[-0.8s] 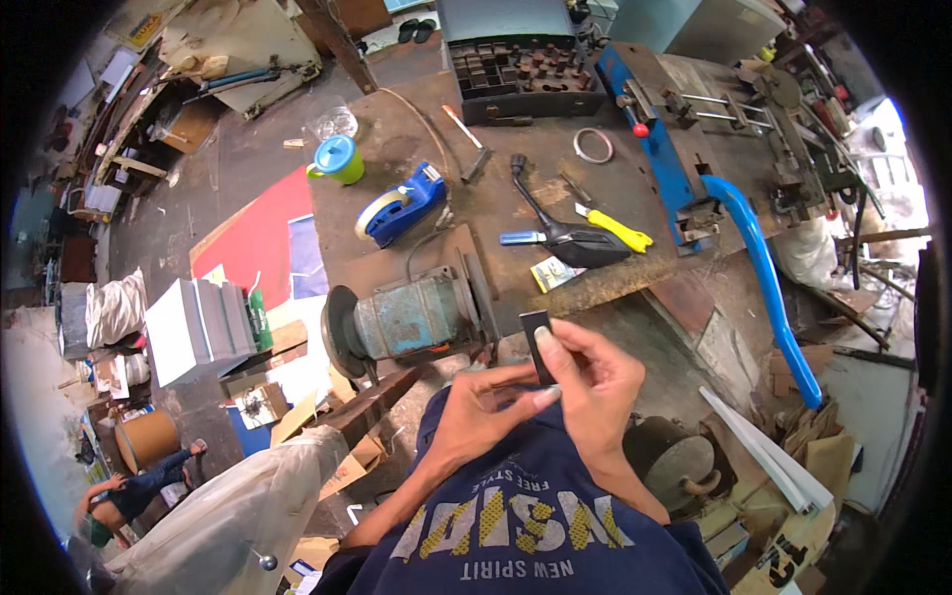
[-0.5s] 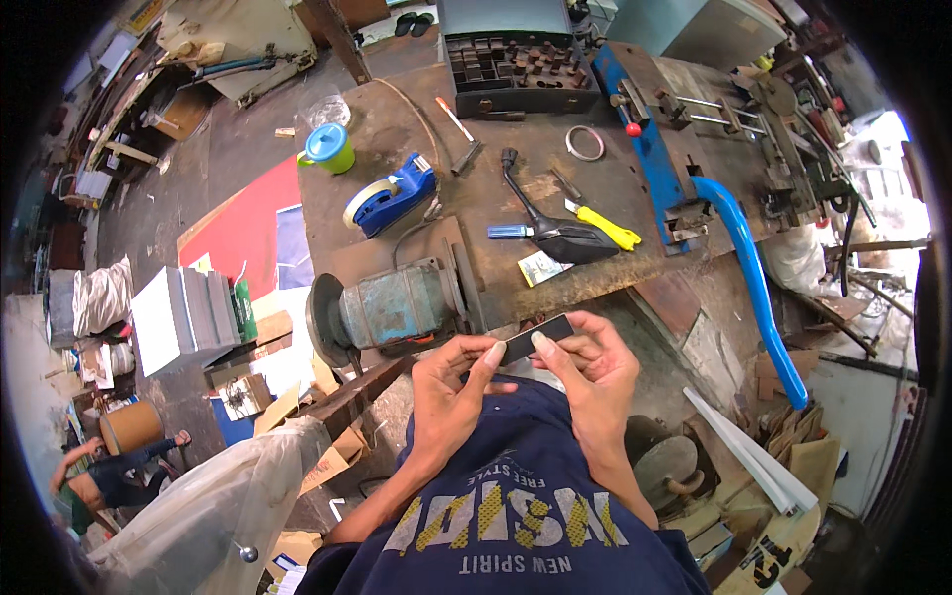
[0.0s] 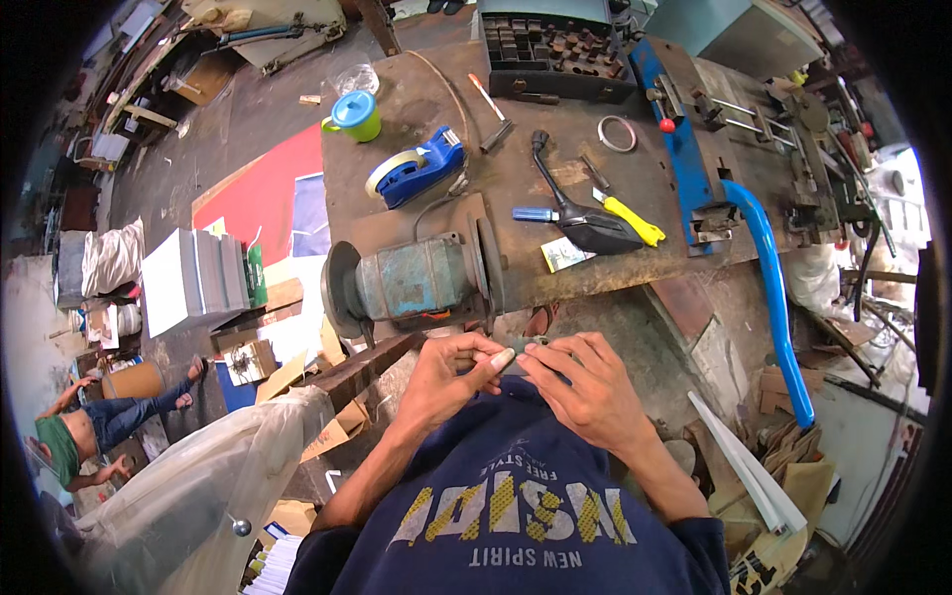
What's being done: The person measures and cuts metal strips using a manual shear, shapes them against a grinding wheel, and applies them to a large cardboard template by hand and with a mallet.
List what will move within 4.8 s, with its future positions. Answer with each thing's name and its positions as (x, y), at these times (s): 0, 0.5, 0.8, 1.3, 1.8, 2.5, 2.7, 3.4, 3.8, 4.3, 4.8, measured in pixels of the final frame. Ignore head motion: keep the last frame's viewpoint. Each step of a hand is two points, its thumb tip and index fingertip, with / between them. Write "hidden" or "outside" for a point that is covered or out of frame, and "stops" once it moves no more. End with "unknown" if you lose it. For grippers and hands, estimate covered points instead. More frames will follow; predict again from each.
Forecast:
short dark metal strip: (522, 348) (515, 367) (542, 340) (533, 321) (519, 317) (523, 313) (524, 312) (559, 304) (518, 305) (541, 299) (627, 496)
left hand: (501, 358)/(503, 358) (495, 362)/(491, 354) (380, 297)/(437, 322) (382, 293)/(424, 314) (381, 292)/(427, 308) (381, 294)/(428, 310) (383, 292)/(430, 310) (375, 301)/(417, 314) (381, 299)/(420, 312) (446, 332)/(465, 340) (593, 450)/(591, 436)
right hand: (544, 389)/(528, 353) (520, 377)/(520, 359) (533, 351)/(525, 323) (533, 323)/(533, 306) (515, 336)/(514, 315) (512, 333)/(510, 314) (517, 327)/(512, 307) (566, 309)/(564, 286) (536, 316)/(525, 298) (553, 314)/(553, 298) (617, 498)/(630, 494)

